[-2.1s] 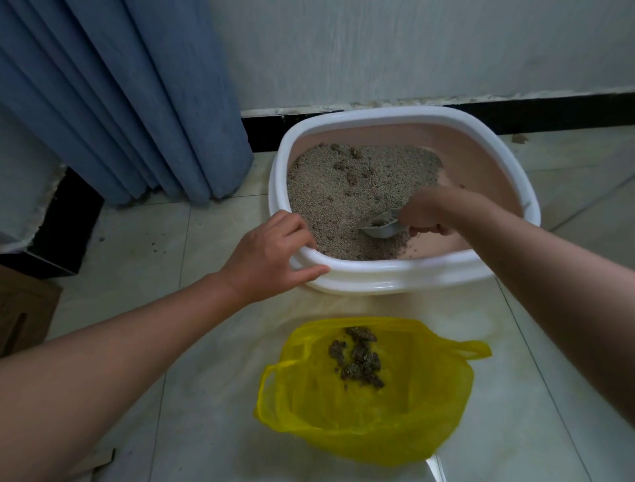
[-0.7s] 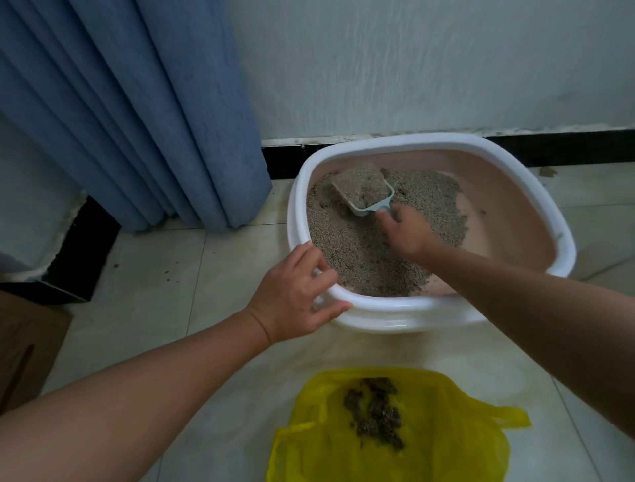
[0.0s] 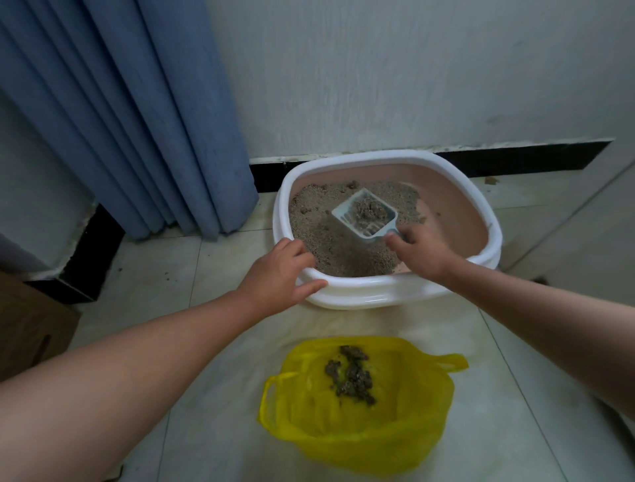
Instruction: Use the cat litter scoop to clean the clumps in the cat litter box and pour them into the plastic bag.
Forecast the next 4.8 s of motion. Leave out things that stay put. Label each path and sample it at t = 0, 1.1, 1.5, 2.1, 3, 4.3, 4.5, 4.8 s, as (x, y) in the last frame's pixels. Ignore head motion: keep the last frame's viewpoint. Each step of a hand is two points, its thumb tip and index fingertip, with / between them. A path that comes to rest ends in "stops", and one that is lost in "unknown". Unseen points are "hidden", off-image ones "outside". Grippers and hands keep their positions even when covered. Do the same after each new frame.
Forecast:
light blue slotted litter scoop: (370, 219) (370, 339) (375, 406) (375, 382) (387, 278) (367, 251) (368, 247) (342, 232)
left hand: (323, 282)/(310, 268) (322, 378)/(304, 338) (288, 364)/(274, 368) (286, 354)/(275, 363) (310, 299)/(303, 294) (328, 282)/(314, 271) stops
right hand: (386, 232)/(390, 251) (397, 354)/(421, 360) (400, 407)/(437, 402) (400, 381)/(438, 401) (412, 289)/(429, 326) (385, 241)/(402, 258) (387, 242)/(394, 253) (360, 231)/(365, 243)

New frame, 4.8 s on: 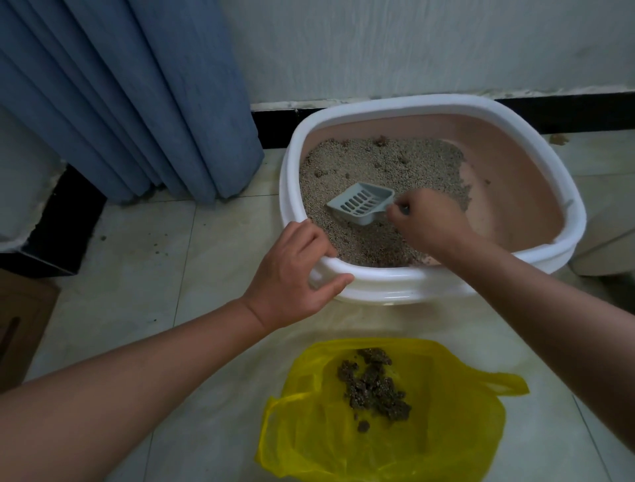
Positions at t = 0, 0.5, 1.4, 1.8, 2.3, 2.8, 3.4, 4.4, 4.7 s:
light blue slotted litter scoop: (367, 204) (424, 183) (387, 162) (378, 160) (367, 212) (330, 179) (347, 182) (407, 243) (399, 325)
left hand: (348, 271)/(326, 257) (348, 268)/(328, 258) (348, 267)/(332, 255) (348, 266)/(330, 256) (347, 267)/(330, 257) (347, 266)/(328, 257) (347, 267)/(328, 258) (360, 316)/(345, 277) (323, 370)/(313, 321)
right hand: (391, 204)/(396, 220) (447, 183)/(449, 198) (392, 173)/(393, 185) (394, 166)/(391, 178) (384, 209)/(397, 225) (341, 176)/(348, 187) (366, 186)/(370, 202) (443, 260)/(457, 282) (434, 343)/(481, 357)

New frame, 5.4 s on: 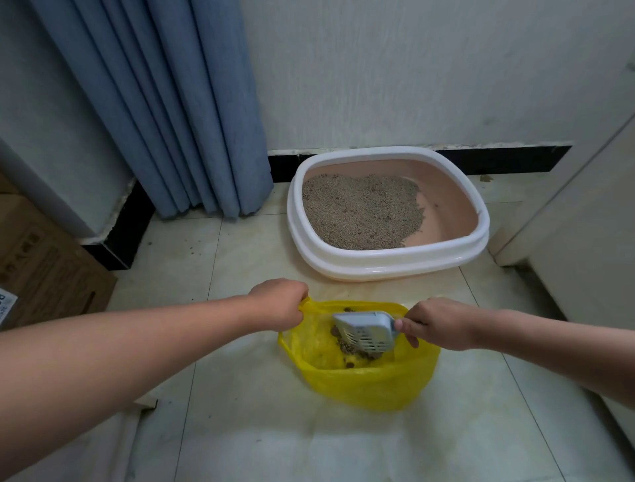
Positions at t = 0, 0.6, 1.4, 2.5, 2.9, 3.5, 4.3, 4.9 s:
light blue slotted litter scoop: (372, 331) (372, 321) (374, 292) (406, 218) (403, 236) (411, 215) (389, 206) (372, 213)
left hand: (292, 311)/(298, 303) (300, 308)/(301, 298) (321, 272)/(310, 282) (330, 261)/(327, 245) (331, 253)/(325, 246) stops
right hand: (393, 321)/(416, 342) (393, 313)/(420, 324) (397, 298)/(426, 300) (418, 223)/(427, 233) (415, 233)/(431, 241) (425, 217)/(433, 227) (407, 214)/(409, 219) (394, 219)/(396, 231)

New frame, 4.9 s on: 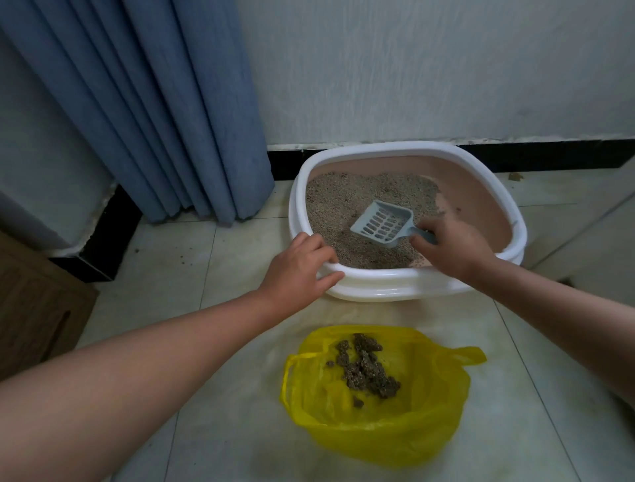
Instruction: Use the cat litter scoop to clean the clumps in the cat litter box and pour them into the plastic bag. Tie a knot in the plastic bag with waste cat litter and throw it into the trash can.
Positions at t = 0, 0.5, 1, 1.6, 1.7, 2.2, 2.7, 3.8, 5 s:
light blue slotted litter scoop: (388, 225) (348, 219) (353, 215) (305, 248) (294, 251) (249, 258) (201, 251) (241, 294) (240, 373)
left hand: (340, 273)/(332, 264) (331, 283)/(333, 256) (329, 252)/(323, 250) (324, 219)/(312, 240) (322, 221)/(311, 240) (302, 230)/(293, 240) (265, 229)/(250, 236) (273, 294)/(232, 270) (315, 296)/(302, 283)
right hand: (414, 233)/(416, 247) (375, 234)/(383, 233) (374, 227)/(373, 252) (345, 255)/(335, 272) (338, 257)/(331, 275) (313, 270)/(308, 282) (292, 283)/(289, 285) (306, 306)/(303, 286) (357, 309)/(361, 284)

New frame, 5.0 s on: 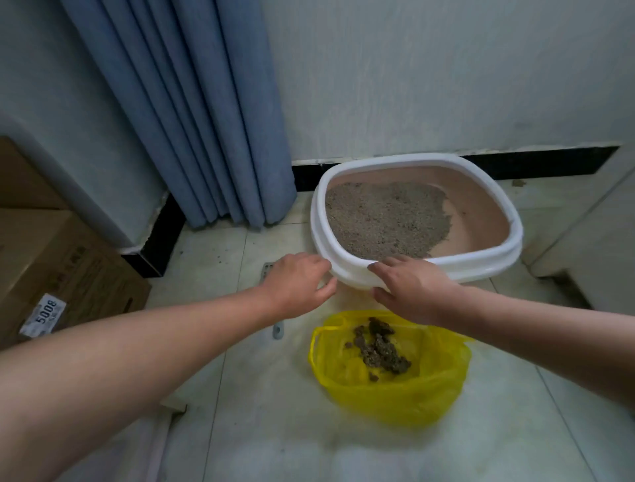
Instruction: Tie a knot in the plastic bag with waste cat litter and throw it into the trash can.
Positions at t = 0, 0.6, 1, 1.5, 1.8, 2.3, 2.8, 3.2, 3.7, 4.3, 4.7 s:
yellow plastic bag: (390, 367) (390, 367) (390, 367) (388, 369) (393, 367) (402, 343) (401, 314) (396, 314) (381, 312) (365, 303) (369, 308)
left hand: (336, 278)/(324, 271) (369, 297)/(356, 281) (359, 337)/(350, 317) (305, 360)/(325, 338) (323, 336)/(323, 329) (365, 258)/(365, 253) (380, 236)/(371, 272) (365, 252)/(364, 243) (353, 248)/(365, 260) (352, 217)/(356, 235) (342, 234)/(359, 249)
right hand: (370, 288)/(373, 270) (421, 298)/(426, 277) (423, 331)/(420, 307) (456, 367)/(444, 336) (458, 345)/(464, 338) (425, 268)/(427, 269) (432, 237)/(433, 247) (423, 257)/(414, 256) (404, 270)/(410, 272) (385, 217)/(396, 223) (394, 239)/(413, 248)

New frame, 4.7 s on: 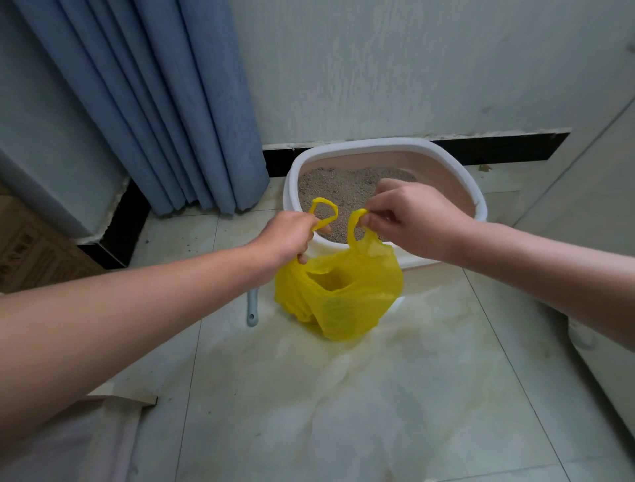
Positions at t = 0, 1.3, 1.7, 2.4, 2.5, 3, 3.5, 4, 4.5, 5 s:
yellow plastic bag: (340, 289) (355, 307) (355, 313) (342, 313) (344, 313) (341, 319) (340, 314) (335, 318) (339, 328) (332, 318)
left hand: (313, 217)/(330, 231) (324, 277)/(327, 271) (353, 283)/(346, 278) (271, 290)/(267, 291) (279, 293)/(276, 291) (311, 307)/(302, 306) (303, 300)/(298, 299) (298, 313)/(283, 307) (332, 324)/(336, 303) (315, 307)/(320, 302)
right hand: (363, 220)/(382, 228) (358, 270)/(359, 271) (352, 284)/(353, 289) (412, 291)/(413, 294) (413, 296)/(411, 297) (371, 299)/(384, 303) (383, 295)/(389, 300) (375, 298)/(382, 303) (378, 289)/(379, 292) (371, 291)/(374, 295)

